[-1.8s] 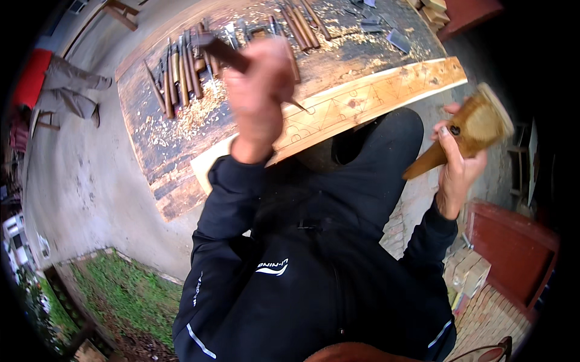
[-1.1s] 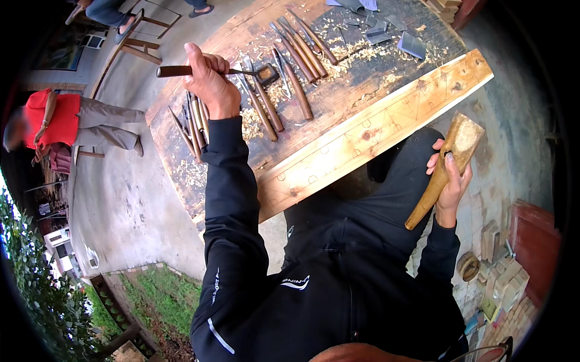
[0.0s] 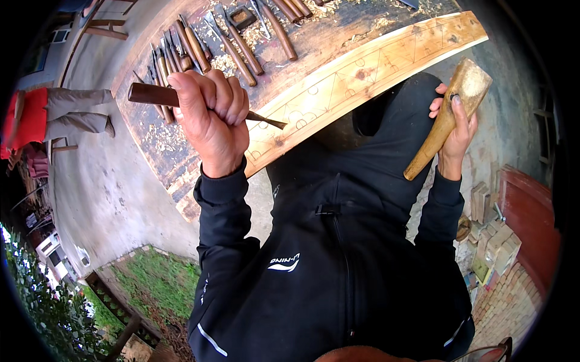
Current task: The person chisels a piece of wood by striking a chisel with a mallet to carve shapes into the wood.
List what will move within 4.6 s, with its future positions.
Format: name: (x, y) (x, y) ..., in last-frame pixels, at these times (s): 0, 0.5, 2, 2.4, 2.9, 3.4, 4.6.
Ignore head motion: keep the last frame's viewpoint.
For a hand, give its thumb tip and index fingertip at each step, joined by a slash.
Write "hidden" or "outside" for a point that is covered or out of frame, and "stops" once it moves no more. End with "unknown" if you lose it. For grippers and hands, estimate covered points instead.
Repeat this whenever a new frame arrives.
dark wooden-handled chisel: (207, 103) (214, 97) (258, 89) (259, 90) (262, 108) (249, 113) (249, 120)
wooden mallet: (451, 116) (451, 116) (464, 93) (299, 35) (325, 84) (330, 57) (289, 83)
left hand: (167, 79)/(208, 105) (185, 64)/(216, 101) (287, 57)/(274, 94) (291, 62)/(277, 98) (297, 59)/(277, 97) (285, 78)/(271, 113) (266, 78)/(258, 116)

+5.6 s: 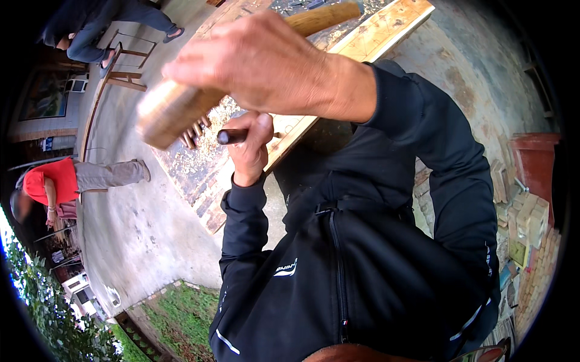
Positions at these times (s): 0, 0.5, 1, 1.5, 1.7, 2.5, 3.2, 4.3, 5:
dark wooden-handled chisel: (246, 136) (237, 142) (230, 148) hidden hidden hidden (242, 152) (221, 154) (219, 154)
wooden mallet: (236, 72) (227, 90) (184, 113) (212, 99) (158, 111) (220, 97) (246, 90) (380, 64) (380, 64)
left hand: (260, 118)/(258, 133) (230, 122)/(233, 130) (219, 129)/(223, 117) (220, 131)/(219, 115) (240, 134)/(224, 119) (233, 141)/(221, 120) (231, 132)/(237, 136) (221, 133)/(221, 152) (224, 132)/(222, 150)
right hand: (210, 78)/(191, 66) (196, 113)/(190, 104) (183, 111)/(172, 103) (181, 109)/(170, 94) (169, 99)/(150, 86) (199, 136)/(190, 132) (229, 94)/(206, 86) (382, 64)/(369, 40) (381, 63)/(367, 40)

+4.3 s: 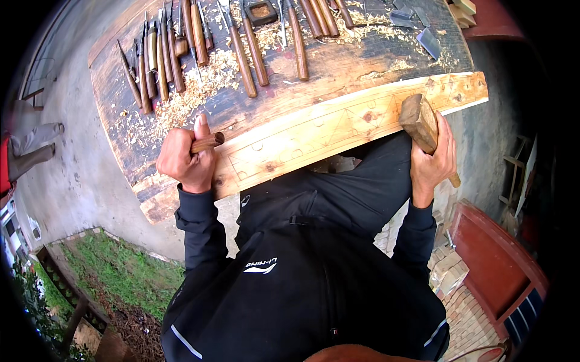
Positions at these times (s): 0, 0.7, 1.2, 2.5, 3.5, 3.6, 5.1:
dark wooden-handled chisel: (193, 147) (190, 144) (186, 148) outside (201, 121) (201, 120) (169, 209)
left hand: (201, 115)/(194, 144) (206, 113)/(195, 140) (199, 111)/(188, 143) outside (134, 85)/(181, 127) (132, 86)/(179, 128) (106, 217)/(154, 226)

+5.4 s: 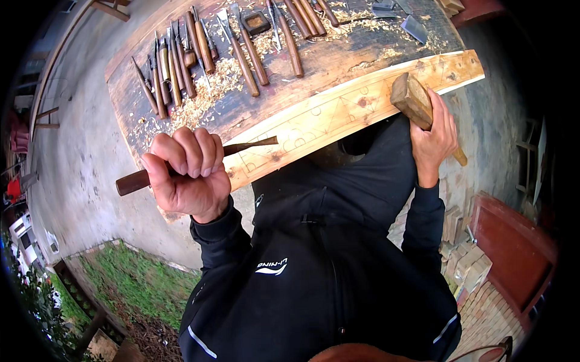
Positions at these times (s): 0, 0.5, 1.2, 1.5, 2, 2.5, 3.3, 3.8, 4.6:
dark wooden-handled chisel: (193, 160) (210, 152) (215, 145) (219, 147) (243, 147) (260, 140) (278, 139) (275, 134) (270, 131)
wooden mallet: (425, 113) (423, 113) (422, 113) (422, 113) (297, 42) (343, 87) outside (368, 80) outside
left hand: (136, 157)/(178, 172) (154, 138)/(194, 163) (167, 127)/(201, 155) (191, 119)/(215, 151) (237, 116)/(236, 151) (264, 108)/(250, 94) (292, 95)/(288, 131) (288, 99)/(280, 121) (281, 99)/(274, 97)
right hand: (422, 115)/(430, 88) (421, 114)/(431, 88) (421, 114)/(430, 89) (421, 114)/(430, 88) (282, 9)/outside (261, 116)/(243, 104) (387, 37)/outside (325, 70)/(319, 39) (302, 23)/outside

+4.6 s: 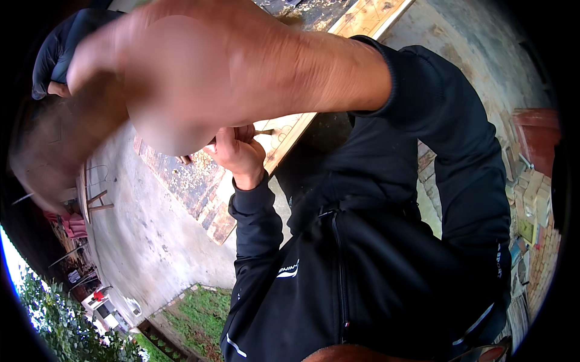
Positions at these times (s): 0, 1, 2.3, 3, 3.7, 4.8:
dark wooden-handled chisel: (231, 138) (228, 128) (231, 111) (246, 110) (264, 103) (207, 143)
wooden mallet: (127, 95) (189, 87) (189, 49) (229, 48) (264, 50) (387, 70)
left hand: (226, 114)/(222, 115) (225, 101)/(237, 118) (243, 97)/(238, 123) (269, 90)/(262, 121) (294, 90)/(277, 116) (176, 126)/(206, 145)
right hand: (142, 101)/(135, 94) (180, 89)/(156, 73) (184, 37)/(151, 21) outside (282, 21)/(218, 2) (372, 59)/(371, 51)

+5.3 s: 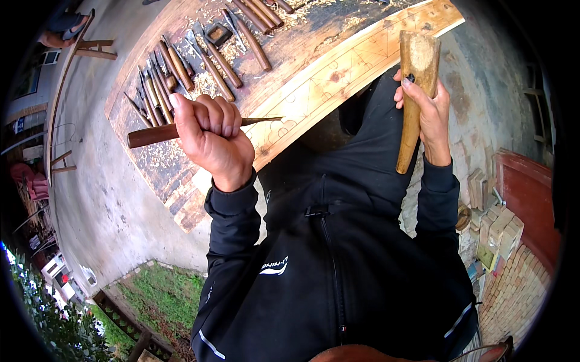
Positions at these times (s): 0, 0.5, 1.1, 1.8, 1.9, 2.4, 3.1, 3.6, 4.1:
dark wooden-handled chisel: (204, 127) (210, 125) (232, 109) (264, 101) (255, 111) (262, 114) (269, 106) (252, 104) (260, 107)
wooden mallet: (417, 94) (410, 89) (401, 82) (353, 25) (357, 35) (368, 63) (367, 57) (394, 66) (380, 69)
left hand: (172, 98)/(202, 131) (181, 96)/(207, 127) (228, 69)/(247, 105) (281, 77)/(286, 92) (275, 74)/(285, 94) (271, 77)/(279, 101) (300, 82)/(288, 114) (285, 82)/(269, 115) (285, 78)/(285, 100)

